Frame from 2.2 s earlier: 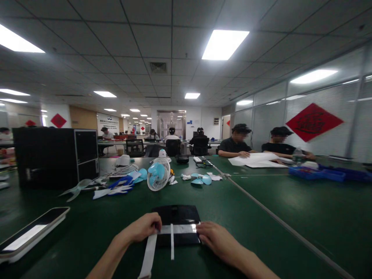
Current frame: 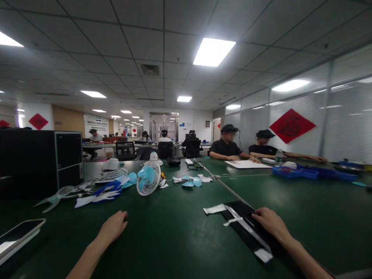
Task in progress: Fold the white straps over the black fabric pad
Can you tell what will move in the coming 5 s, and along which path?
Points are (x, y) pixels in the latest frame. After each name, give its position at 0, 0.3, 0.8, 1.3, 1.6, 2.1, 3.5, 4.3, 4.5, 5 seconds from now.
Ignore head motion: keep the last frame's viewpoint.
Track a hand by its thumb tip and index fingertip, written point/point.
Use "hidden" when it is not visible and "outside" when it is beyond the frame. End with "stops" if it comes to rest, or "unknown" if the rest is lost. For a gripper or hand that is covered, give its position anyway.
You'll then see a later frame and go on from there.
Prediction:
black flat pad: (251, 228) (253, 227) (253, 227) (253, 227) (253, 227) (253, 227) (235, 213) (169, 235) (170, 236) (168, 233)
translucent strip with white straps: (239, 219) (240, 220) (240, 220) (240, 219) (227, 188) (212, 192) (209, 196) (209, 196) (209, 196) (212, 193)
left hand: (125, 223)/(126, 220) (125, 223)/(126, 220) (125, 223)/(127, 221) (126, 224)/(127, 220) (126, 223)/(128, 220) (126, 223)/(128, 220) (127, 224)/(128, 220) (152, 228)/(151, 213) (154, 233)/(153, 215) (154, 231)/(153, 213)
right hand: (253, 213)/(253, 217) (257, 215)/(261, 222) (264, 243)/(265, 241) (260, 234)/(255, 233) (245, 204)/(242, 203) (215, 200)/(213, 201) (241, 199)/(240, 198) (178, 205)/(177, 200) (199, 200)/(201, 195) (214, 201)/(213, 201)

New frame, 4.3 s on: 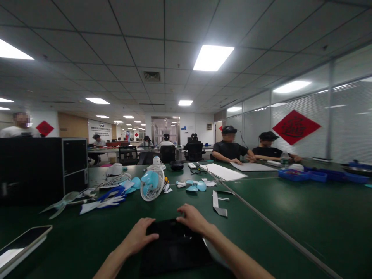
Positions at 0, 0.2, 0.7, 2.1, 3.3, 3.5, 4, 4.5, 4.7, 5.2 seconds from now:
translucent strip with white straps: (216, 201) (216, 201) (219, 198) (175, 211) (179, 243) (179, 243) (178, 243) (179, 242) (180, 243) (176, 243)
left hand: (158, 235)/(156, 220) (160, 240)/(158, 221) (160, 238)/(158, 220) (151, 206)/(154, 215) (156, 247)/(155, 251) (155, 247)/(154, 250) (156, 246)/(154, 249) (154, 247)/(153, 249) (156, 247)/(165, 241) (158, 247)/(175, 248)
right hand: (183, 211)/(182, 205) (205, 205)/(206, 200) (220, 207)/(219, 206) (194, 217)/(193, 220) (199, 240)/(197, 240) (199, 239)/(196, 239) (199, 239)/(197, 238) (198, 239)/(197, 238) (198, 240)/(197, 237) (190, 245)/(183, 245)

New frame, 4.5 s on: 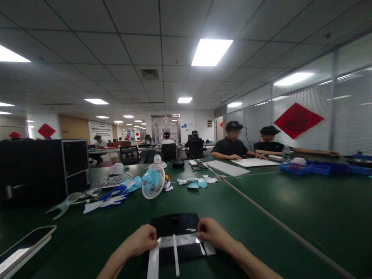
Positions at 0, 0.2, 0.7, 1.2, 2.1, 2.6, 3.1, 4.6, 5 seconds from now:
left hand: (156, 243)/(155, 246) (158, 244)/(166, 238) (159, 244)/(176, 245) (160, 243)/(176, 244) (159, 242)/(176, 244) (164, 242)/(175, 243) (162, 244)/(168, 246) (160, 250)/(167, 245) (159, 249)/(166, 244)
right hand: (199, 235)/(198, 234) (199, 236)/(198, 233) (191, 241)/(184, 242) outside/(172, 268) outside (201, 242)/(199, 248) (201, 237)/(202, 245) (177, 220)/(172, 216) (176, 220)/(172, 217)

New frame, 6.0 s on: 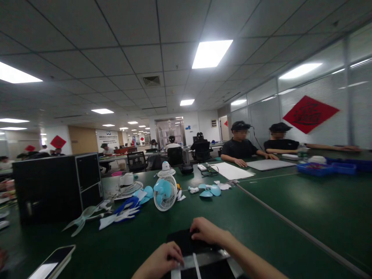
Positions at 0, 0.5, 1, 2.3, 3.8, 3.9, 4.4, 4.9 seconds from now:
black flat pad: (195, 254) (196, 257) (197, 258) (289, 239) (298, 244) stops
translucent strip with white straps: (195, 260) (195, 261) (195, 260) (271, 228) stops
left hand: (177, 269)/(186, 268) (177, 269)/(186, 268) (170, 243)/(176, 243) (141, 244)/(139, 238) stops
right hand: (193, 239)/(190, 235) (194, 239)/(190, 234) (193, 239)/(190, 235) (282, 217)/(286, 222) (300, 232)/(301, 241) stops

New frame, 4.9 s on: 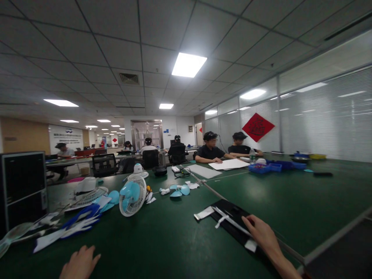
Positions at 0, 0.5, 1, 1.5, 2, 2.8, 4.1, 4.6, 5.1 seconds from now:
black flat pad: (234, 221) (234, 221) (234, 221) (234, 221) (234, 221) hidden (164, 258) stops
translucent strip with white straps: (226, 217) (227, 218) (223, 214) (199, 197) (196, 201) stops
left hand: (97, 256)/(95, 251) (97, 255)/(95, 250) (98, 255)/(95, 250) (97, 256)/(94, 249) (98, 256)/(95, 250) (98, 254)/(95, 250) (145, 265)/(142, 239) (142, 265)/(140, 240) (141, 265)/(139, 240)
right hand: (243, 217)/(243, 223) (247, 229)/(251, 236) (239, 214)/(237, 216) (201, 195)/(202, 192) (229, 204)/(230, 203) unknown

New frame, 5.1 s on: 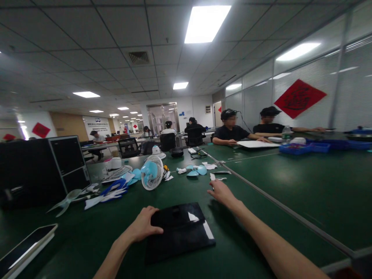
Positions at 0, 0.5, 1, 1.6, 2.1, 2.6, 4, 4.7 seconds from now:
translucent strip with white straps: (213, 178) (215, 181) (221, 173) (208, 161) (186, 166) (171, 187) (174, 232) (174, 233)
left hand: (162, 231)/(160, 210) (162, 231)/(160, 210) (162, 231)/(160, 210) (162, 230)/(160, 210) (161, 229)/(160, 209) (137, 191)/(142, 187) (161, 236)/(156, 240) (159, 237)/(156, 240)
right hand: (207, 191)/(209, 187) (216, 188)/(218, 189) (227, 183)/(226, 185) (218, 171)/(216, 173) (204, 178)/(203, 181) (196, 192)/(196, 195) (204, 225)/(204, 226) (202, 223)/(200, 224)

